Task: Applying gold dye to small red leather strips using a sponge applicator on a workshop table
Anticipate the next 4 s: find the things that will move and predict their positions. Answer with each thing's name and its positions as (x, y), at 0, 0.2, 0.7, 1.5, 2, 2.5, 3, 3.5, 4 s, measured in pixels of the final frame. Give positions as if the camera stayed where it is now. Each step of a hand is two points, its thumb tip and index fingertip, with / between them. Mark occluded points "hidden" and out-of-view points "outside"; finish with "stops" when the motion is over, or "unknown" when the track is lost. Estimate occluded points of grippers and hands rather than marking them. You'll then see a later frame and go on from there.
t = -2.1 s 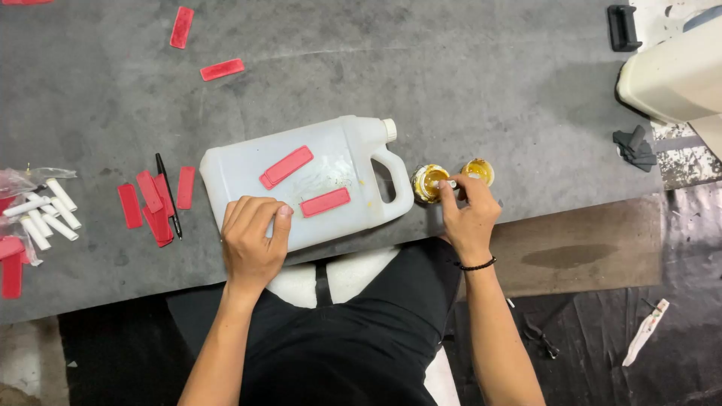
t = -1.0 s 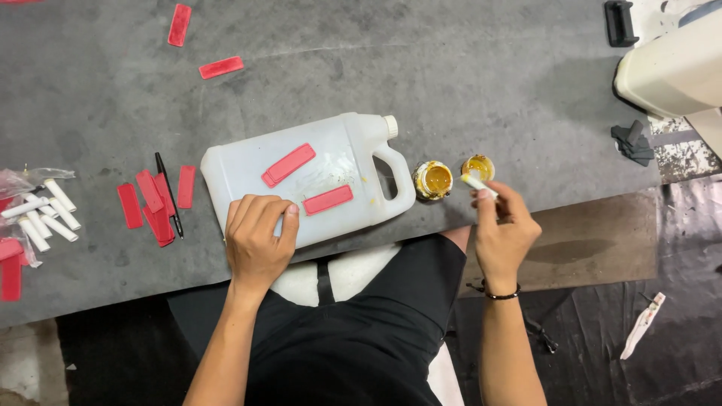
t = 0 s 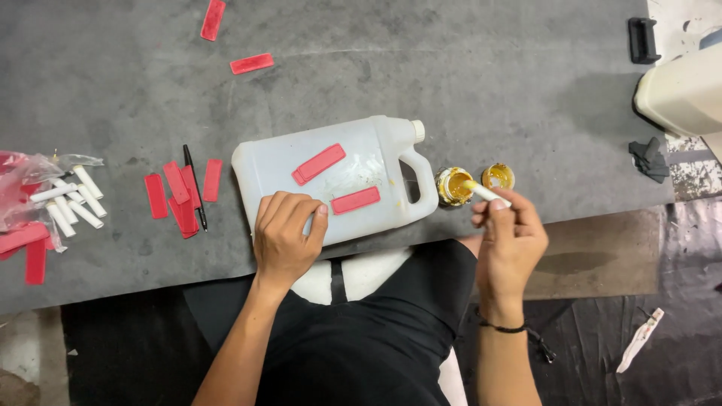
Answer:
white sponge-tipped applicator: (486, 194) (390, 206) (357, 209) (362, 197) (354, 199) (347, 200) (333, 212) (334, 213) (362, 206)
left hand: (322, 204)/(322, 213) (313, 202)/(316, 198) (307, 203)/(310, 194) (301, 201)/(306, 193) stops
right hand: (495, 199)/(495, 189) (396, 210)/(396, 198) (363, 216)/(361, 210) (368, 206)/(366, 200) (360, 208)/(357, 203) (352, 209)/(347, 203) (339, 218)/(335, 214) (343, 221)/(336, 216) (370, 215)/(364, 211)

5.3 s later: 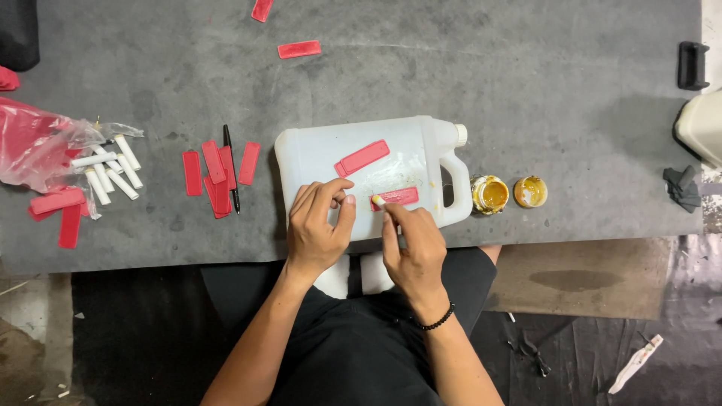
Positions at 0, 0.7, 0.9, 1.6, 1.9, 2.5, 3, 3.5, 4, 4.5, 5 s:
white sponge-tipped applicator: (381, 203) (441, 209) (512, 210) (532, 201) (526, 213) (617, 232) (422, 197) (421, 202) (395, 208) (425, 193) (428, 198)
right hand: (387, 211)/(383, 205) (450, 212)/(447, 209) (518, 216)/(517, 210) (538, 201)/(536, 198) (535, 215)/(533, 213) (636, 246)/(637, 239) (433, 198)/(429, 194) (432, 204)/(429, 202) (404, 213)/(401, 209) (434, 195)/(431, 193) (437, 197)/(434, 196)

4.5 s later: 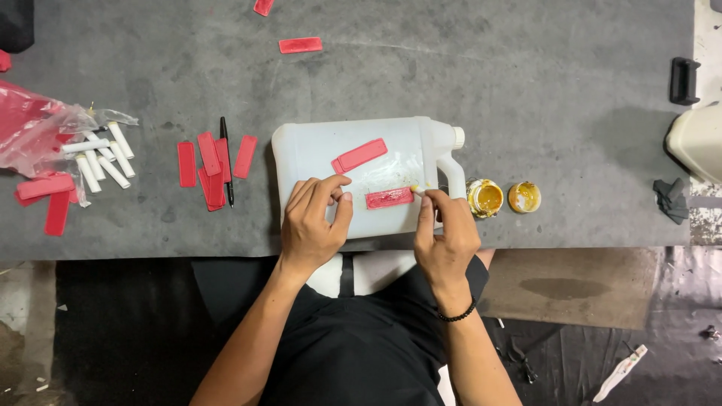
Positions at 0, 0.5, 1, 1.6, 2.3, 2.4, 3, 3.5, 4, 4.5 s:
white sponge-tipped applicator: (421, 193) (423, 198) (406, 208) (391, 209) (381, 211) (400, 207) (417, 202) (420, 194) (387, 207) (387, 199)
right hand: (429, 195)/(427, 192) (432, 197)/(429, 196) (414, 213)/(410, 212) (400, 217)/(396, 214) (389, 218)/(385, 214) (409, 215)/(406, 212) (426, 209)/(423, 206) (430, 198)/(426, 196) (395, 211)/(392, 208) (396, 203)/(391, 201)

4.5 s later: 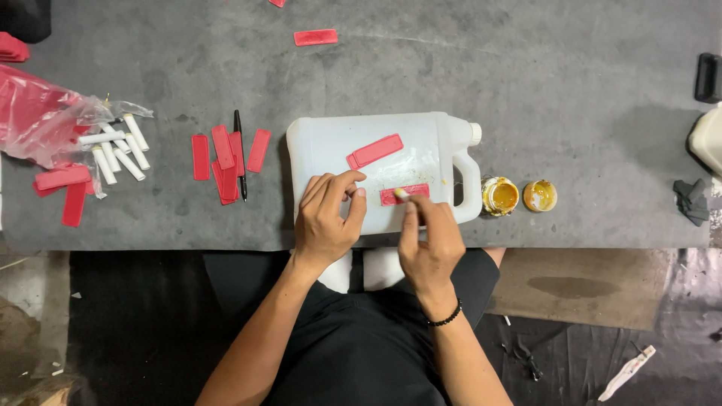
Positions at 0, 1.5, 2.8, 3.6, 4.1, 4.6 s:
white sponge-tipped applicator: (404, 196) (432, 191) (464, 197) (466, 182) (472, 177) (464, 167)
red leather strip: (405, 194) (405, 194) (405, 194) (408, 199) (416, 204) (293, 53)
left hand: (359, 186)/(365, 178) (361, 188)/(366, 179) (374, 200)/(384, 194) (386, 203)/(389, 201) (400, 217)/(406, 207) (272, 62)/(265, 52)
right hand: (413, 201)/(407, 198) (441, 194)/(439, 191) (480, 200)/(476, 193) (483, 188)/(480, 181) (490, 185)/(487, 178) (480, 173)/(480, 166)

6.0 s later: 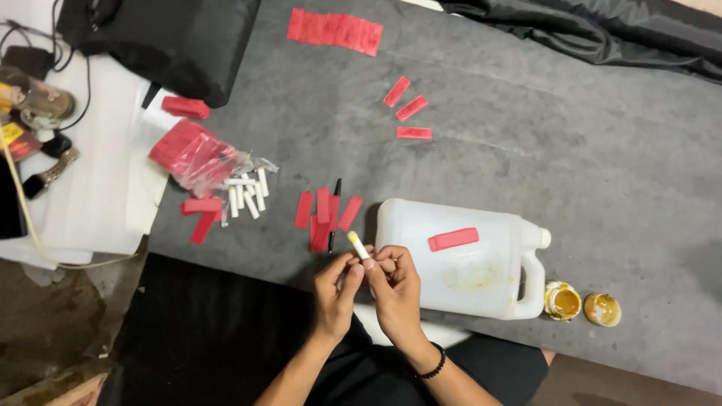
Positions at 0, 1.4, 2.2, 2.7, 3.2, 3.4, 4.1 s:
white sponge-tipped applicator: (360, 248) (333, 124) (335, 104) stops
black pen: (335, 215) (439, 168) (422, 89) (425, 54) (448, 43) (440, 35) (448, 58)
red leather strip: (397, 91) (397, 91) (398, 87) (412, 52) stops
left hand: (359, 265)/(370, 253) (334, 133)/(335, 136) (336, 110)/(332, 113) stops
right hand: (370, 263)/(378, 262) (467, 187)/(469, 183) (440, 81)/(441, 85) (441, 48)/(440, 52) (466, 32)/(463, 36) (455, 17)/(455, 25) (456, 56)/(449, 58)

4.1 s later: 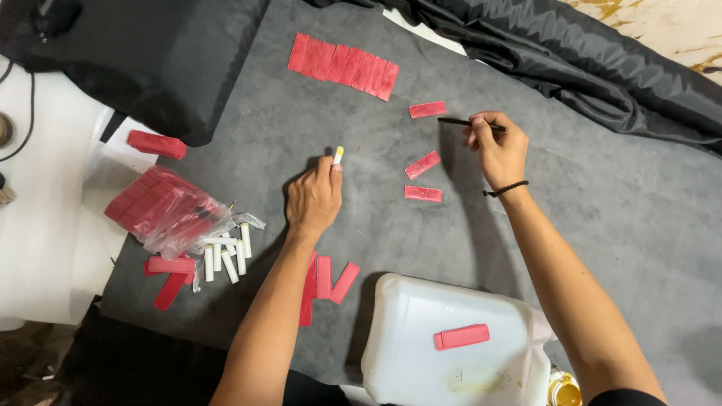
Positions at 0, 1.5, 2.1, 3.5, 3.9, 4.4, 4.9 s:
black pen: (469, 123) (438, 90) (430, 93) (467, 116) (463, 97) (463, 75) (455, 81)
red leather strip: (423, 165) (423, 165) (423, 165) (427, 122) (424, 111) (418, 96) (418, 97)
red leather strip: (428, 109) (402, 89) stops
right hand: (477, 121)/(469, 122) (447, 83)/(437, 88) (439, 86)/(428, 93) (476, 105)/(467, 113) (474, 82)/(464, 90) (476, 66)/(466, 72) (470, 64)/(463, 72)

